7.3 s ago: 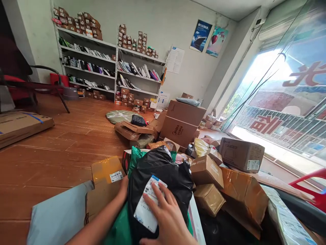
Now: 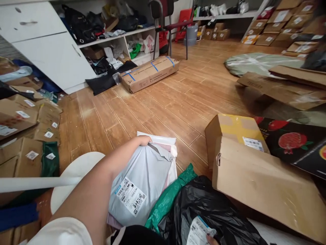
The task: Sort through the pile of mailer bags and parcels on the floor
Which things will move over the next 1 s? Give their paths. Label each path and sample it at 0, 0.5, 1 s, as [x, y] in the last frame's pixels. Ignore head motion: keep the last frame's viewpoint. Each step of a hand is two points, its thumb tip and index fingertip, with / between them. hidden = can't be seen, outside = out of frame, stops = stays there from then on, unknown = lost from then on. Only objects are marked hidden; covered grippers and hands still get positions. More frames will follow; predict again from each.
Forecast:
green plastic mailer bag: [170, 196] [170, 196] [155, 186]
left hand: [148, 147]/[150, 147] [167, 172]/[166, 174] [153, 168]/[171, 159]

